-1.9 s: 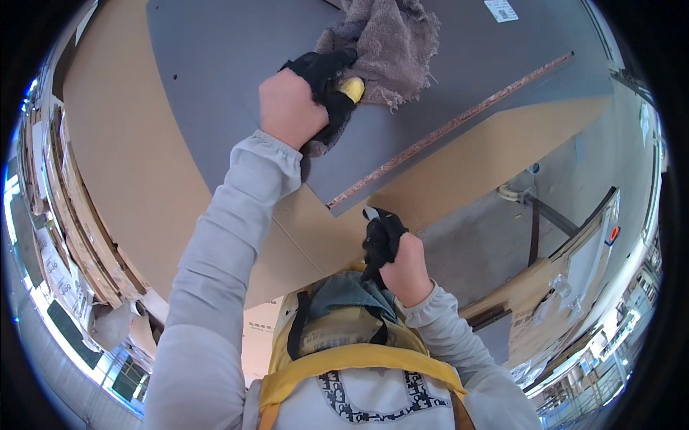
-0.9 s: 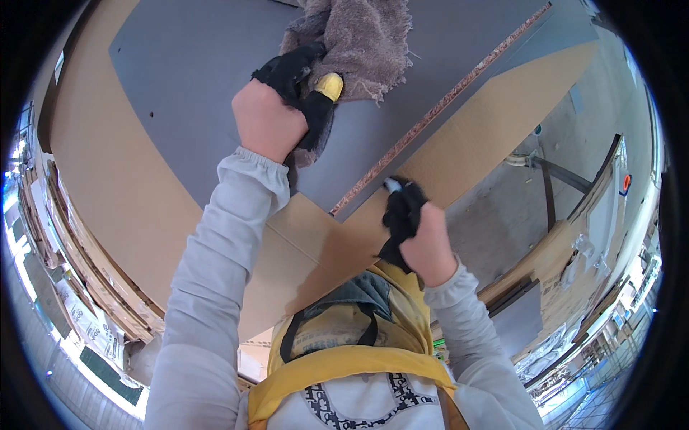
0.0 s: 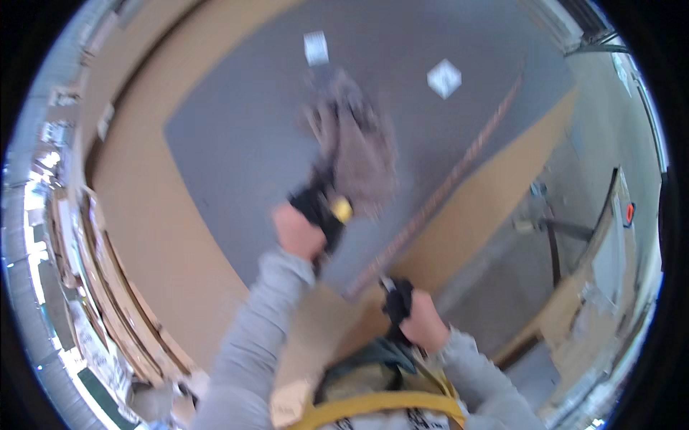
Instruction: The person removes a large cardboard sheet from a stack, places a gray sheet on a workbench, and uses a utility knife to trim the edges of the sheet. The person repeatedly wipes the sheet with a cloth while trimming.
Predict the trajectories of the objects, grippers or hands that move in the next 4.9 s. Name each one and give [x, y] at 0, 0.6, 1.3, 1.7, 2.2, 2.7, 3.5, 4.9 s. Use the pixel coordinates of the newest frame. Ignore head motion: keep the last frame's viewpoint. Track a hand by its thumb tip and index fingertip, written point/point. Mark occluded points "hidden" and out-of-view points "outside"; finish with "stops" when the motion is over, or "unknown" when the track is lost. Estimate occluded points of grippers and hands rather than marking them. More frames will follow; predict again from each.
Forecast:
narrow gray panel: [420, 134] [420, 134] [420, 134] [420, 134] [420, 134] [420, 134] [393, 143] [374, 109]
gray-brown cloth: [353, 145] [357, 155] [340, 295] [236, 272] [230, 267] [226, 267] [231, 270] [231, 270]
metal utility knife: [393, 296] [433, 333] [408, 292] [467, 236] hidden hidden [489, 155] [487, 78]
left hand: [334, 212]/[323, 198] [335, 228]/[328, 224] [282, 309]/[297, 292] [201, 293]/[191, 281] [221, 296]/[222, 283] [254, 294]/[247, 285] [326, 268]/[329, 258] [296, 289]/[316, 315]
right hand: [392, 309]/[390, 295] [432, 326]/[414, 320] [392, 311]/[384, 295] [468, 255]/[451, 249] unknown

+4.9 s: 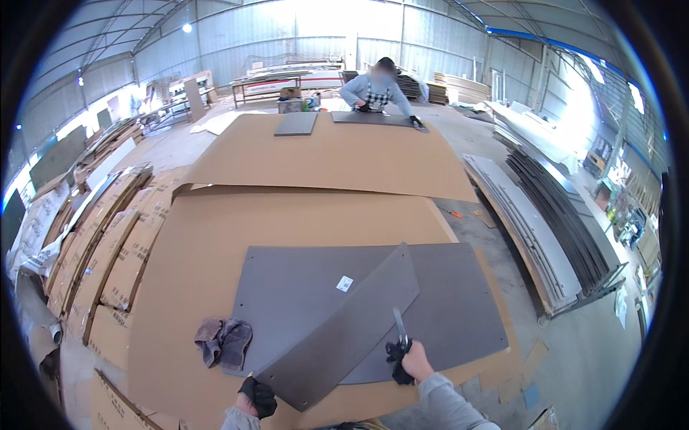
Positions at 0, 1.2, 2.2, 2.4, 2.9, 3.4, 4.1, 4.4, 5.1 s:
narrow gray panel: [344, 328] [297, 342] [193, 308] [194, 310] [201, 309] [188, 304] [176, 301] [183, 295] [188, 295]
gray-brown cloth: [224, 343] [224, 343] [211, 381] [197, 379] [228, 289] [203, 254] [189, 357] [219, 319] [198, 315]
metal utility knife: [403, 335] [355, 354] [234, 385] [227, 390] [247, 273] [205, 240] [199, 362] [221, 310] [189, 315]
left hand: [252, 373]/[251, 390] [232, 387]/[235, 388] [171, 365]/[172, 365] [179, 370]/[178, 373] [183, 393]/[184, 394] [178, 387]/[182, 384] [170, 372]/[170, 363] [183, 386]/[183, 375] [184, 379]/[185, 370]
right hand: [390, 345]/[395, 351] [341, 342]/[343, 356] [226, 384]/[230, 380] [214, 387]/[221, 382] [243, 281]/[248, 281] [210, 248]/[211, 244] [188, 366]/[193, 356] [219, 325]/[222, 325] [194, 319]/[200, 315]

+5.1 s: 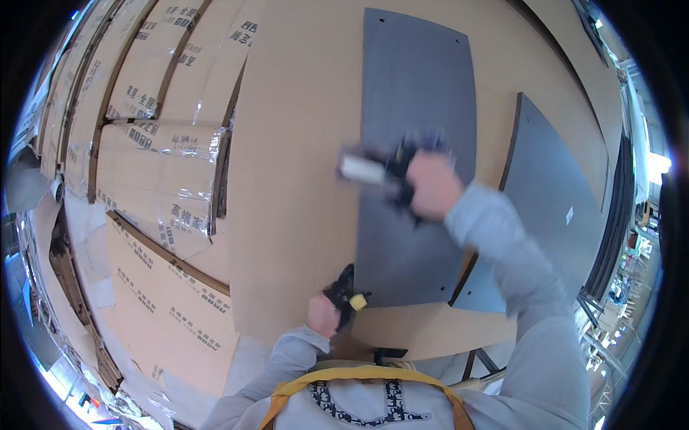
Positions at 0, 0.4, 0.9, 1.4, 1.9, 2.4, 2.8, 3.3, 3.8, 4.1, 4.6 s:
narrow gray panel: [418, 148] [413, 167] [413, 168] [392, 187] [382, 201] [380, 197] [387, 194] [403, 173] [407, 166] [403, 165] [398, 164]
gray-brown cloth: [393, 172] [389, 330] [510, 256] stops
metal utility knife: [382, 174] [416, 332] [454, 285] [395, 311] [386, 311] [393, 300] [400, 287] [425, 242] [442, 216] [456, 161] [469, 111]
left hand: [350, 296]/[348, 276] [318, 300]/[320, 287] [312, 266]/[311, 263] [294, 246]/[298, 245] [289, 250]/[290, 242] [284, 252]/[283, 235] [294, 254]/[293, 229] [295, 256]/[295, 229] [296, 258]/[297, 231] [295, 266]/[294, 238] [294, 276]/[290, 247]
right hand: [404, 196]/[412, 183] [419, 342]/[417, 324] [461, 293]/[465, 282] [392, 327]/[397, 310] [388, 338]/[389, 332] [399, 326]/[402, 324] [409, 313]/[411, 310] [433, 270]/[433, 266] [449, 244]/[448, 240] [467, 187]/[464, 180] [479, 133]/[475, 126]

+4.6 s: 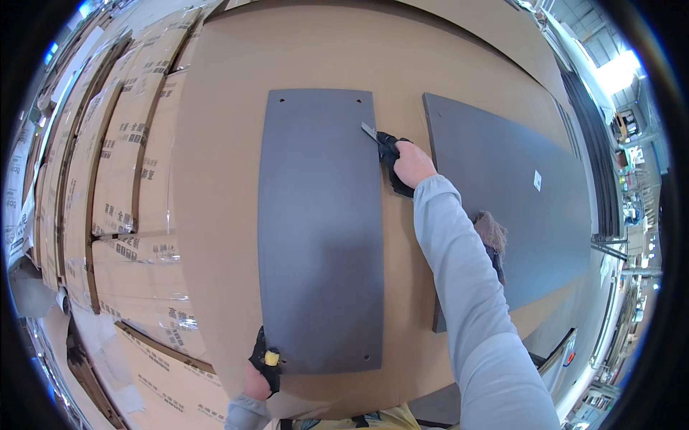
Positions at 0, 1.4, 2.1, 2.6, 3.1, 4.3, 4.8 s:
narrow gray panel: [321, 226] [343, 227] [357, 225] [352, 224] [362, 223] [341, 229] [336, 234]
metal utility knife: [382, 142] [383, 119] [365, 113] [304, 109] [322, 113] [312, 150] [311, 192]
left hand: [274, 352]/[264, 327] [303, 372]/[296, 344] [318, 373]/[315, 356] [311, 374]/[307, 350] [314, 373]/[311, 360] [292, 359]/[304, 349] [288, 357]/[294, 343]
right hand: [400, 157]/[395, 152] [382, 118]/[386, 121] [365, 118]/[370, 119] [320, 114]/[320, 114] [335, 124]/[333, 121] [339, 158]/[334, 155] [344, 203]/[339, 199]

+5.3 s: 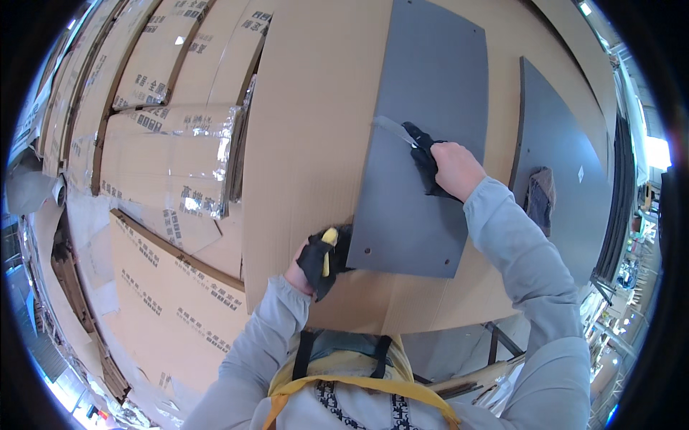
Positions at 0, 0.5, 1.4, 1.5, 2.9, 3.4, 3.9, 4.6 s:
narrow gray panel: [425, 134] [426, 133] [415, 152] [417, 152] [437, 199] [466, 227] stops
metal utility knife: [409, 141] [385, 229] [452, 269] [451, 270] [486, 323] [551, 294] [416, 319] [412, 300]
left hand: [330, 241]/[344, 225] [328, 235]/[348, 224] [339, 244]/[351, 228] [339, 245]/[351, 228] [358, 148]/[363, 132] [354, 202]/[345, 191] [412, 291]/[415, 274] [361, 311]/[372, 287]
right hand: [443, 165]/[438, 161] [413, 263]/[413, 258] [449, 287]/[453, 272] [447, 288]/[451, 273] [490, 315]/[487, 319] [543, 294]/[548, 295] [418, 321]/[430, 306] [348, 330]/[380, 305]

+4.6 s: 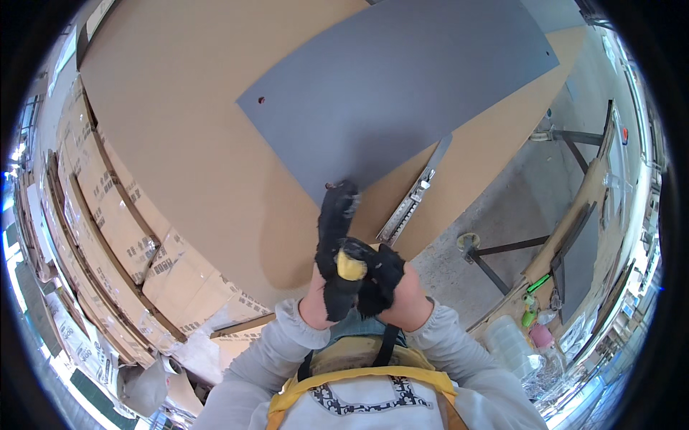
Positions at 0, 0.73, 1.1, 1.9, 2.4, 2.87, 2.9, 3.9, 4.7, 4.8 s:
narrow gray panel: [404, 75] [426, 77] [443, 30] [436, 60] stops
small yellow-wrapped scraper: hidden [465, 132] [533, 100] [480, 175] [487, 160] [487, 152] [490, 149] [495, 129] [501, 111] [497, 116]
left hand: [349, 262]/[345, 228] [284, 111]/[274, 94] [357, 83]/[347, 50] [431, 25]/[422, 19] [433, 24]/[424, 15] [442, 23]/[435, 7] [442, 23]/[435, 6] [403, 33]/[409, 17] [408, 29]/[408, 22] [408, 29]/[407, 22]
right hand: [360, 287]/[354, 244] [466, 148]/[458, 133] [530, 110]/[523, 95] [467, 188]/[474, 166] [473, 176]/[479, 156] [476, 169]/[481, 148] [479, 167]/[484, 146] [490, 143]/[493, 123] [495, 127]/[499, 107] [495, 127]/[499, 108]

